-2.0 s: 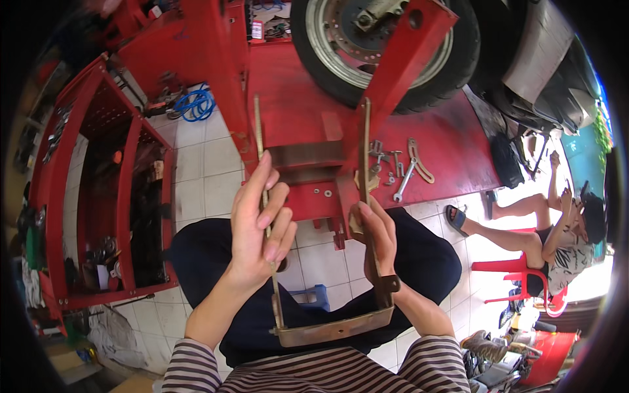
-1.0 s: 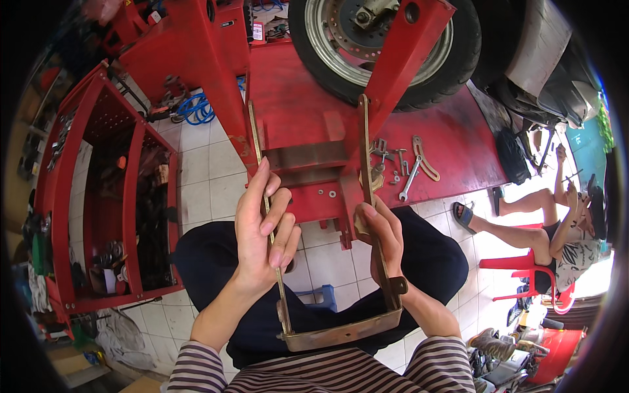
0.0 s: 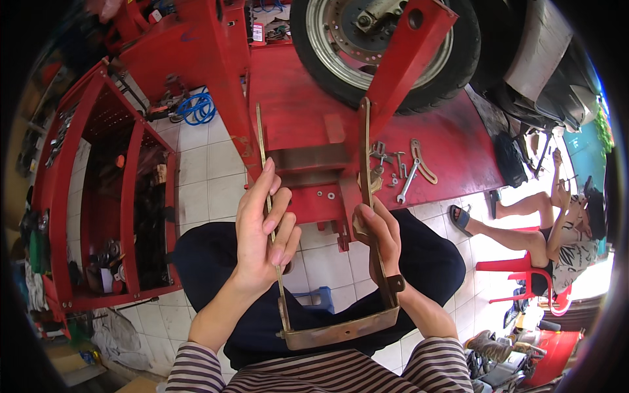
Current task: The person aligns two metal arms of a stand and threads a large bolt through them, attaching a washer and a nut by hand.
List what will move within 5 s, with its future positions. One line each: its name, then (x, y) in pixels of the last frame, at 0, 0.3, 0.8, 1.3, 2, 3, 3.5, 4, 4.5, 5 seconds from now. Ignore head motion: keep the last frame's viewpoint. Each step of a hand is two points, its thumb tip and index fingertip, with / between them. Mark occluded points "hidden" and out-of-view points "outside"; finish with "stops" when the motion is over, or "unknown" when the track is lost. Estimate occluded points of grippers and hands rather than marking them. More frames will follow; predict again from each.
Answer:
U-shaped brass metal bracket: (340, 330) (337, 330) (330, 312) (315, 296) (323, 277) (318, 277) (308, 278) (313, 276) (326, 278) (323, 281)
thin bolt with brass knob: (360, 225) (360, 222) (359, 218) (355, 212) (345, 213) (334, 221) (341, 224) (348, 228) (355, 232) hidden
left hand: (257, 165)/(274, 193) (262, 167)/(277, 188) (280, 169)/(290, 183) (276, 211)/(288, 205) (343, 120)/(347, 134) (351, 143)/(370, 155) (361, 150)/(376, 162) (311, 170)/(307, 176) (291, 184)/(316, 204) (263, 199)/(279, 203)
right hand: (353, 232)/(353, 202) (361, 214)/(350, 215) (364, 211)/(357, 200) (365, 186)/(349, 199) (352, 181)/(338, 181) (339, 201)/(328, 212) (336, 230)/(331, 234) (343, 211)/(348, 242) (358, 203)/(355, 232) (353, 214)/(345, 213)

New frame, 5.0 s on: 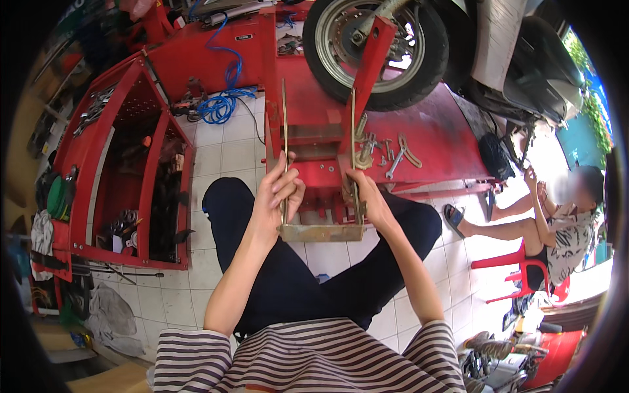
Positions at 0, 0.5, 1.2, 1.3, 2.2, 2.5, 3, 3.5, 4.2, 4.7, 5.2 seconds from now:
U-shaped brass metal bracket: (321, 233) (317, 249) (328, 243) (329, 248) (332, 251) (328, 250) (326, 235) (330, 252) (318, 243) (321, 241) (322, 232)
left hand: (278, 155)/(290, 157) (268, 162)/(275, 171) (278, 162)/(287, 175) (281, 166)/(289, 179) (285, 164)/(290, 183) (286, 166)/(290, 188) (291, 147)/(291, 167) (285, 155)/(290, 175) (285, 168)/(285, 176) (338, 132)/(335, 141) (351, 127)/(351, 140)
right hand: (346, 180)/(340, 182) (353, 199)/(342, 178) (353, 175)/(350, 190) (354, 178)/(353, 186) (364, 183)/(354, 175) (362, 200)/(347, 171) (357, 190)/(342, 167) (347, 208)/(342, 198) (354, 195)/(342, 176) (351, 189)/(341, 175) (345, 180)/(345, 205)

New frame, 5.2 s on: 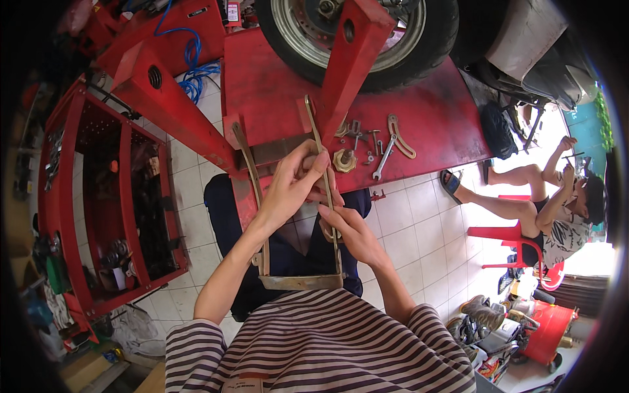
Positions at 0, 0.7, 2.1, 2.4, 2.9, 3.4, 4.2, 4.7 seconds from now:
U-shaped brass metal bracket: (302, 282) (304, 279) (308, 270) (301, 277) (283, 302) (282, 314) (282, 315) (292, 301)
thin bolt with brass knob: hidden (386, 116) (362, 101) (367, 102) (349, 147) (342, 161) (343, 152) (391, 154)
left hand: (326, 153)/(328, 163) (322, 168)/(322, 174) (321, 162)/(319, 170) (324, 160)/(328, 165) (319, 206)/(325, 200) (316, 217)/(325, 214) (317, 216)/(325, 213) (320, 208)/(321, 205)
right hand: (324, 209)/(327, 234) (416, 118)/(383, 101) (395, 95)/(363, 87) (397, 100)/(369, 85) (387, 151)/(356, 123) (382, 173)/(350, 136) (365, 161)/(353, 129) (423, 157)/(398, 133)

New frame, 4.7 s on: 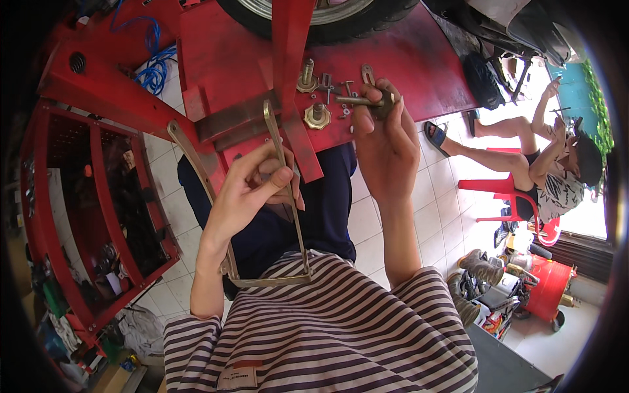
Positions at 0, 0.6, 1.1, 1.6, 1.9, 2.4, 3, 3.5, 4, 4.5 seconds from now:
U-shaped brass metal bracket: (272, 281) (271, 299) (285, 291) (285, 290) (286, 288) (283, 285) (286, 279) (293, 281) (291, 292) (302, 297)
thin bolt with brass knob: (367, 101) (387, 137) (387, 179) (357, 269) (346, 271) (322, 270) (353, 271) (403, 136) (390, 87) (397, 92)
left hand: (290, 171)/(293, 167) (282, 187)/(292, 184) (279, 156)/(293, 165) (259, 133)/(281, 146) (257, 130)/(284, 143) (250, 117)/(282, 129) (252, 115)/(279, 126) (272, 133)/(284, 149) (278, 146)/(290, 158) (305, 156)/(313, 167)
right hand: (405, 102)/(373, 77) (418, 136)/(391, 117) (422, 170)/(390, 149) (385, 287)/(356, 257) (359, 294)/(342, 258) (364, 277)/(351, 248) (389, 288)/(365, 256) (389, 133)/(396, 126) (385, 96)/(384, 84) (390, 102)/(390, 92)

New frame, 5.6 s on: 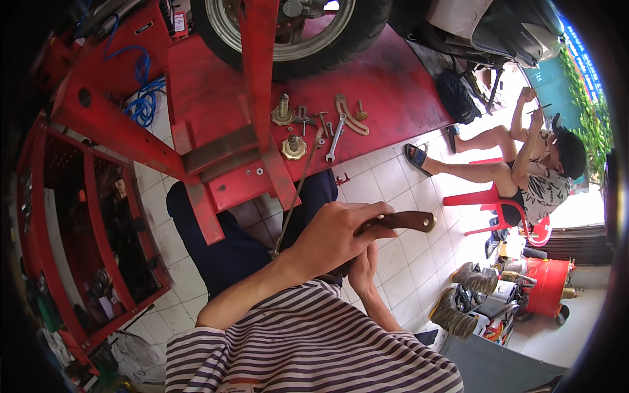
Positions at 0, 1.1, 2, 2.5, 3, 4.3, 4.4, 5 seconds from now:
U-shaped brass metal bracket: (334, 257) (372, 129) stops
large threaded bolt with brass knob: (294, 146) (294, 146) (294, 146) (294, 146) (294, 146) (318, 122) (335, 93) (352, 26)
left hand: (390, 234)/(390, 216) (208, 209)/(198, 206) (204, 213)/(195, 210) (204, 212)/(197, 211) (207, 216)/(199, 215) (292, 118)/(306, 102) (310, 105)/(290, 70) (285, 29)/(272, 13)
right hand: (365, 233)/(346, 232) (417, 109)/(402, 118) (400, 115)/(395, 120) (399, 122)/(399, 121) (358, 121)/(367, 102) (319, 172)/(358, 96) (359, 131)/(374, 60) (410, 16)/outside

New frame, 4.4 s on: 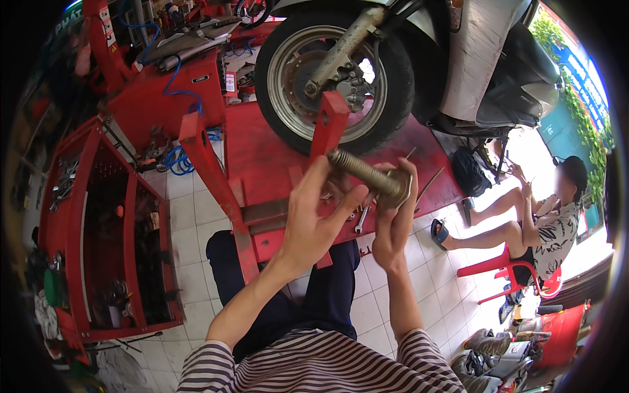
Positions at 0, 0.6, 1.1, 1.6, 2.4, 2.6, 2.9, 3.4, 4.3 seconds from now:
large threaded bolt with brass knob: (374, 178) (387, 126) (382, 129) (381, 129) (389, 129) (392, 129) (388, 130) (385, 127) (394, 130)
left hand: (361, 186)/(348, 161) (348, 132)/(336, 114) (348, 138)/(336, 126) (347, 137)/(338, 126) (350, 136)/(340, 123) (353, 137)/(342, 123) (349, 136)/(339, 117) (347, 134)/(339, 124) (355, 138)/(343, 126)
right hand: (389, 204)/(400, 156) (425, 123)/(400, 100) (415, 131)/(397, 104) (396, 128)/(389, 125) (423, 111)/(389, 110) (410, 102)/(384, 120) (420, 103)/(382, 122) (413, 102)/(384, 128) (412, 121)/(384, 121)

